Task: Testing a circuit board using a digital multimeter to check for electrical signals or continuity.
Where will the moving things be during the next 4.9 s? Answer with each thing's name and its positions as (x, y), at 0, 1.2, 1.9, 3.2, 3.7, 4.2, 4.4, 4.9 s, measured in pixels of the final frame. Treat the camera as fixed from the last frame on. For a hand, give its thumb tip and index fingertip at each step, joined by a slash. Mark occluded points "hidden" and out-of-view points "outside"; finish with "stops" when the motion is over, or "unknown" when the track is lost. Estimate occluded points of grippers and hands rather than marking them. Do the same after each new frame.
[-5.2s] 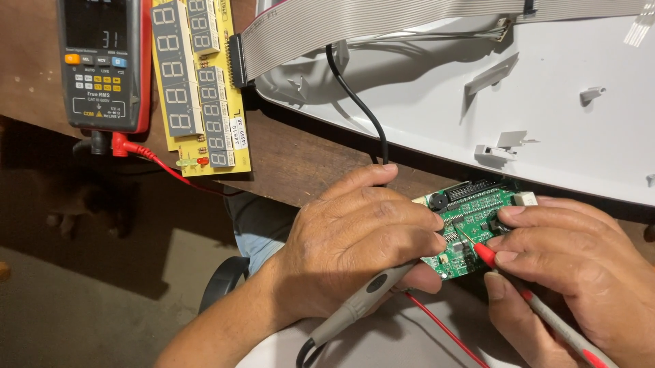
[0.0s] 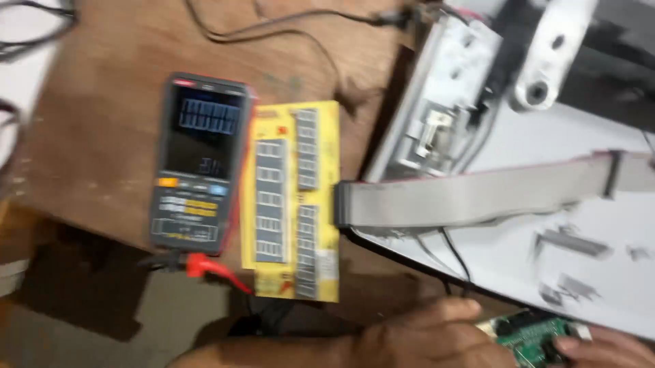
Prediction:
green circuit board: (530, 346) outside outside (515, 356) (517, 360) stops
right hand: (564, 365)/(570, 336) outside outside outside outside stops

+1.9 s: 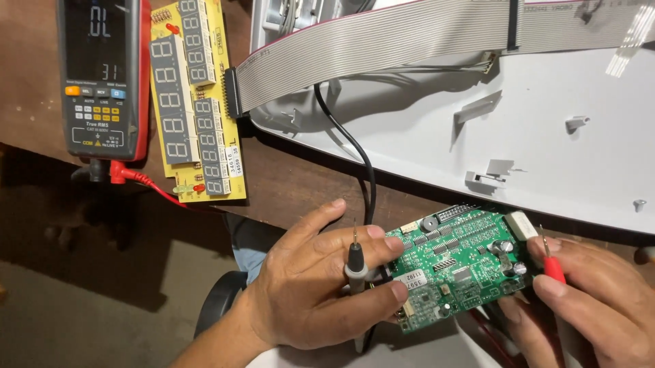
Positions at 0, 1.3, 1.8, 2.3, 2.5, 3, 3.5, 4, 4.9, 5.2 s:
gray multimeter probe with black tip: (357, 286) (371, 286) (374, 282) (373, 281) (372, 281) (371, 281) (371, 280) (371, 281) (374, 280) (358, 285)
gray multimeter probe with red tip: (564, 322) (547, 333) (543, 334) (541, 332) (541, 332) (541, 332) (540, 331) (540, 331) (551, 340) (525, 331)
left hand: (395, 283)/(397, 287) (415, 324)/(398, 286) (417, 313)/(399, 281) (413, 312)/(398, 282) (412, 311)/(398, 282) (410, 319)/(399, 280) (408, 314)/(399, 280) (409, 314)/(400, 279) (414, 321)/(398, 281) (400, 340)/(393, 281)
right hand: (501, 292)/(546, 279) (504, 312)/(528, 288) (498, 302)/(525, 294) (491, 298)/(523, 294) (492, 300)/(522, 293) (492, 300)/(521, 294) (490, 297)/(520, 294) (491, 299)/(519, 295) (504, 327)/(527, 324) (482, 313)/(493, 287)

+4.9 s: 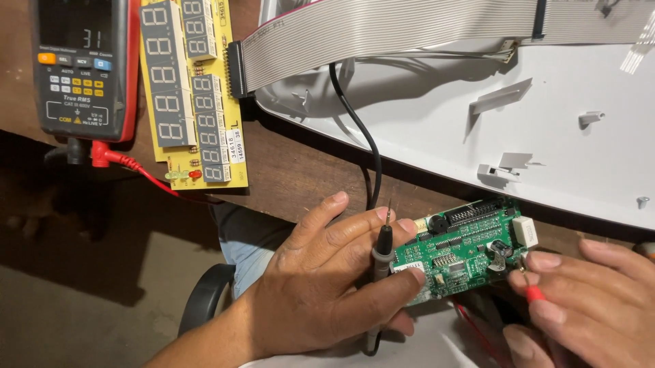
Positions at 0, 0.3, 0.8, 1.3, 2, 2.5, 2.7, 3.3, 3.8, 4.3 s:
gray multimeter probe with black tip: (381, 274) (366, 279) (402, 314) (374, 322) (365, 319) (361, 276) (364, 274) (364, 275) (360, 272) (359, 328)
gray multimeter probe with red tip: (551, 333) (527, 325) (517, 325) (519, 324) (523, 321) (528, 327) (530, 328) (529, 329) (527, 326) (524, 319)
left hand: (422, 316)/(408, 276) (407, 336)/(407, 275) (419, 358)/(423, 287) (409, 328)/(407, 281) (399, 325)/(407, 276) (416, 314)/(396, 277) (413, 310)/(396, 277) (410, 314)/(396, 278) (373, 300)/(366, 250) (396, 310)/(404, 275)
right hand: (504, 320)/(526, 318) (483, 307)/(497, 281) (473, 295)/(487, 281) (476, 297)/(484, 282) (475, 297)/(485, 275) (484, 303)/(495, 282) (485, 305)/(498, 280) (486, 304)/(498, 281) (481, 298)/(500, 283) (474, 293)/(482, 281)

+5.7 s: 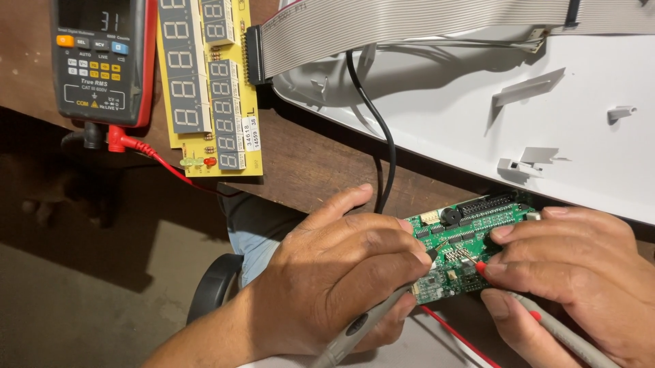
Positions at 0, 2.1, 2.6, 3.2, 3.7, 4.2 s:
green circuit board: (469, 248) (418, 229) (421, 235) (469, 258) (465, 252) (461, 250)
gray multimeter probe with black tip: (375, 313) hidden hidden (364, 332) (371, 315) (367, 313)
left hand: (406, 288)/(420, 267) (373, 274)/(412, 234) (378, 287)/(416, 240) (412, 303)/(414, 281) (406, 294)/(415, 274) (406, 291)/(417, 268)

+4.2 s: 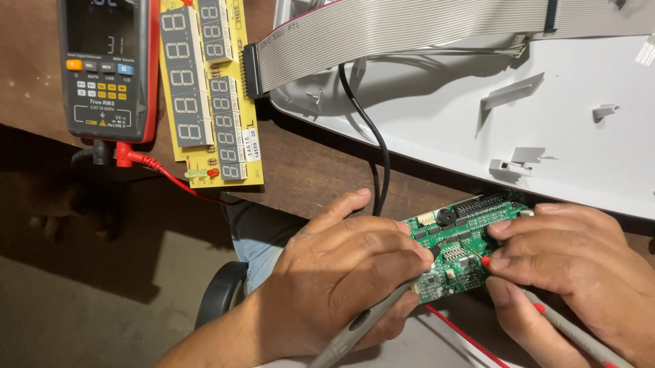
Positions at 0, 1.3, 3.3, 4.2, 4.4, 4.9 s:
gray multimeter probe with red tip: (543, 309) (544, 308) (506, 273) (544, 315) stops
left hand: (412, 288)/(421, 266) (419, 284)/(423, 259) (408, 302)/(422, 268) (403, 288)/(413, 270) stops
right hand: (495, 277)/(496, 266) (494, 277)/(498, 267) (486, 264)/(491, 260) (492, 280)/(496, 272) (492, 279)/(495, 271) (491, 274)/(496, 269)

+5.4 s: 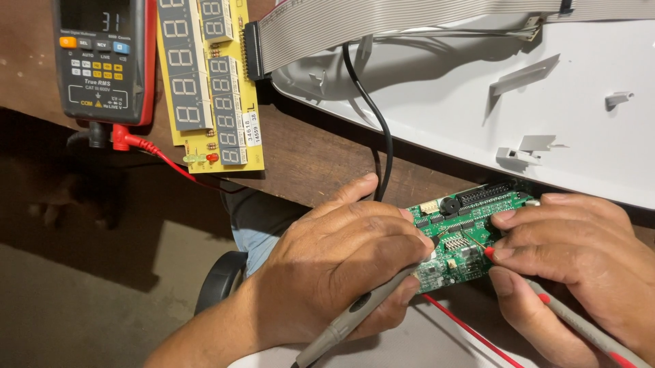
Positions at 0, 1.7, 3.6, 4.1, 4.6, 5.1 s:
green circuit board: (467, 235) (473, 245) (472, 235) (486, 243) (478, 238) (487, 233)
gray multimeter probe with black tip: (372, 297) (381, 305) (381, 302) (381, 294) (382, 293) (435, 307)
gray multimeter probe with red tip: (550, 301) (517, 260) (502, 240) (620, 320) (590, 314) (585, 317)
left hand: (415, 276)/(422, 250) (416, 303)/(433, 260) (422, 296)/(441, 256) (423, 279)/(436, 244) (417, 278)/(434, 246) (472, 301)/(481, 256)
right hand: (496, 266)/(500, 256) (498, 252)/(507, 243) (490, 243)/(492, 233) (566, 282)/(583, 263) (536, 285)/(556, 271) (539, 283)/(562, 277)

